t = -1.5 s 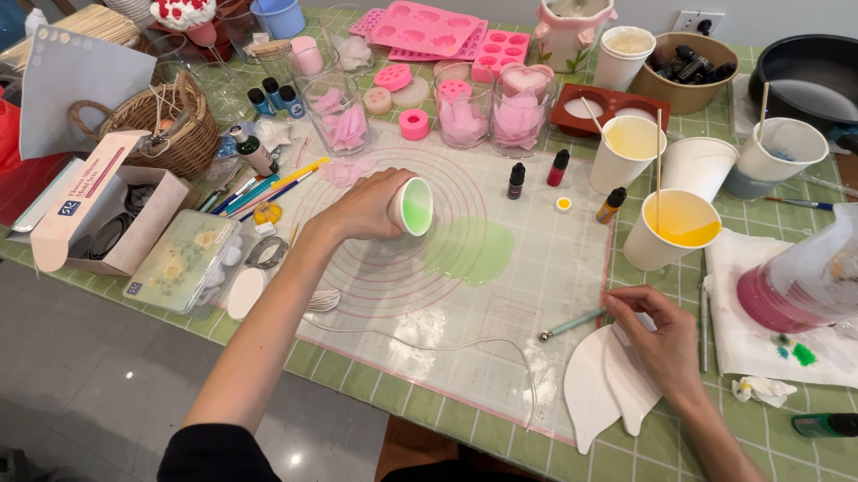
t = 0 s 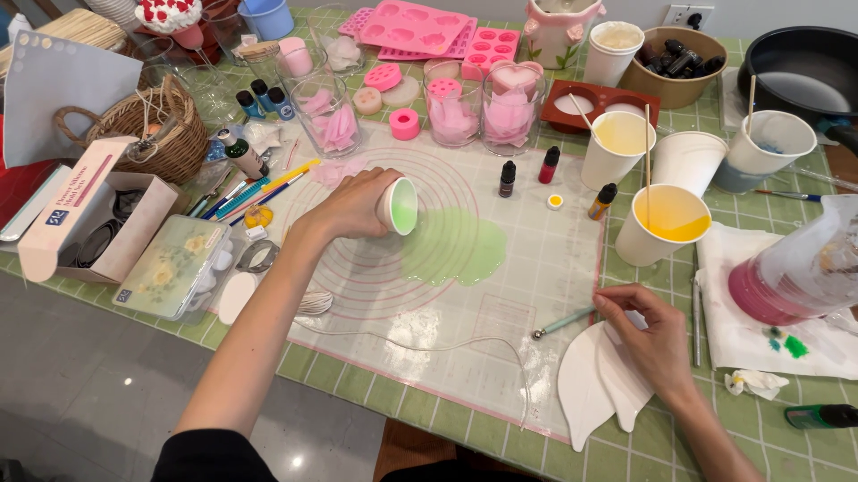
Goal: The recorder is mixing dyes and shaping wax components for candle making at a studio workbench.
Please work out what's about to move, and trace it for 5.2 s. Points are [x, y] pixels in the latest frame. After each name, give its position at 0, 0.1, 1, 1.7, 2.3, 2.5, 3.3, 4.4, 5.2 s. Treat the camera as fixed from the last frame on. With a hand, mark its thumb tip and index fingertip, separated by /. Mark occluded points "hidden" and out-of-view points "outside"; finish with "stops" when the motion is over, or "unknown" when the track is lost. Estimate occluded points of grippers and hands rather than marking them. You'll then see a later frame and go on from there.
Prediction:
paper cup of green wax: [397, 206] [396, 207] [538, 221] [697, 299] [697, 288] stops
metal spoon: hidden hidden outside outside outside outside [725, 369] [437, 276] [455, 262]
left hand: [387, 234]/[405, 185] [385, 236]/[403, 186] [557, 272]/[551, 193] [714, 340]/[696, 243] outside outside [701, 376]/[696, 379] [400, 294]/[413, 281] [421, 275]/[433, 265]
right hand: [601, 306]/[598, 294] [601, 306]/[597, 294] [715, 314]/[716, 292] outside outside outside outside/[841, 371] [572, 312]/[545, 318] [586, 310]/[554, 317]

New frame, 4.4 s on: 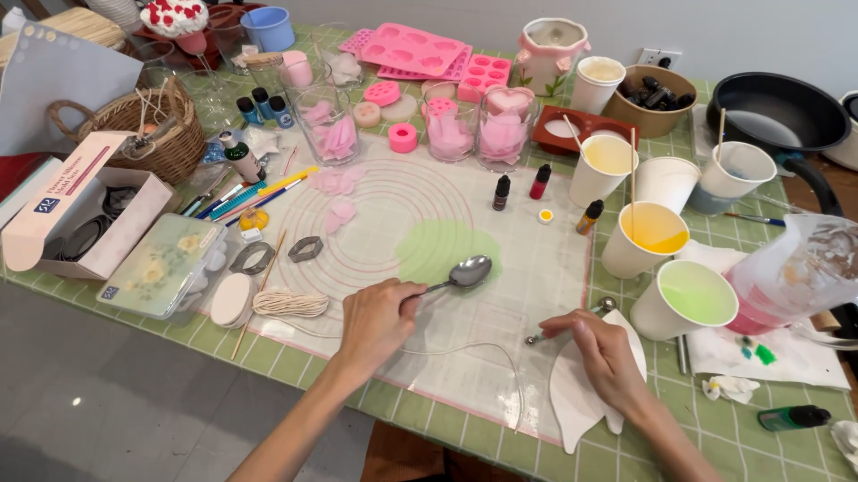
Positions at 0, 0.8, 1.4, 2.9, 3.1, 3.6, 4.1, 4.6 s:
metal spoon: [446, 283] [463, 270] [431, 243] [386, 254] [382, 258] [379, 270] [383, 286] [364, 276]
left hand: [410, 298]/[423, 287] [431, 281]/[442, 272] [404, 260]/[413, 250] [361, 276]/[368, 265] [358, 281]/[365, 268] [349, 295]/[357, 283] [349, 310]/[358, 297] [335, 303]/[343, 290]

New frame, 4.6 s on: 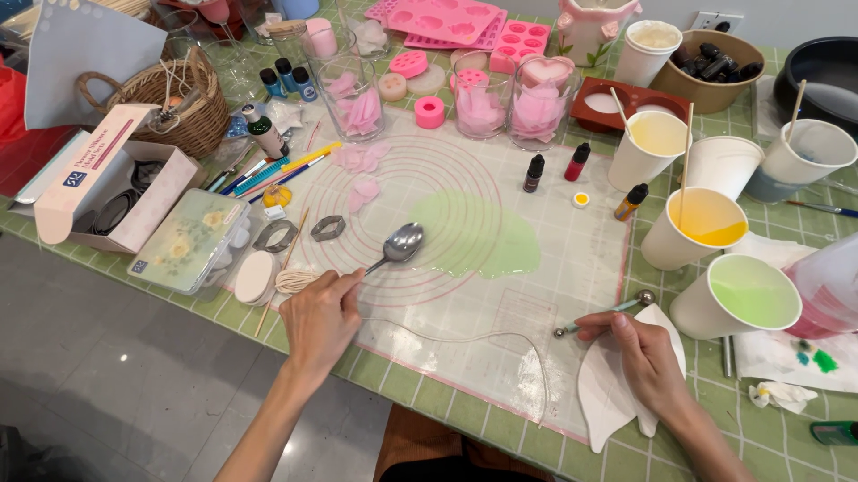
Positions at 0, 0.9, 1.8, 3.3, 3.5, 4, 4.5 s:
metal spoon: [383, 260] [436, 282] [467, 283] [482, 237] [456, 225] [426, 210] [401, 212]
left hand: [353, 287]/[362, 274] [401, 309]/[413, 289] [428, 308]/[444, 291] [450, 255]/[461, 245] [432, 242]/[443, 231] [402, 229]/[413, 215] [376, 229]/[383, 218]

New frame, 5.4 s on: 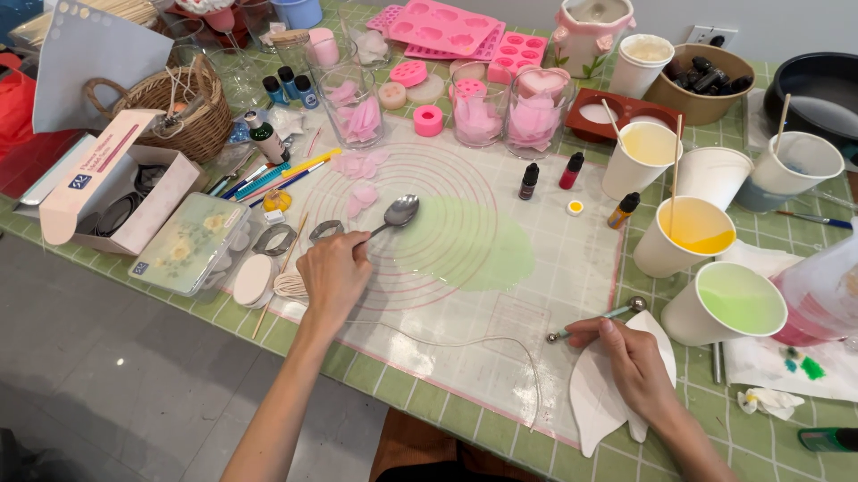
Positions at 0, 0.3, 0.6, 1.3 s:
metal spoon: [383, 226] [373, 249] [376, 245] [376, 262]
left hand: [357, 249]/[364, 236] [349, 275]/[356, 260] [349, 272]/[356, 258] [351, 290]/[357, 274]

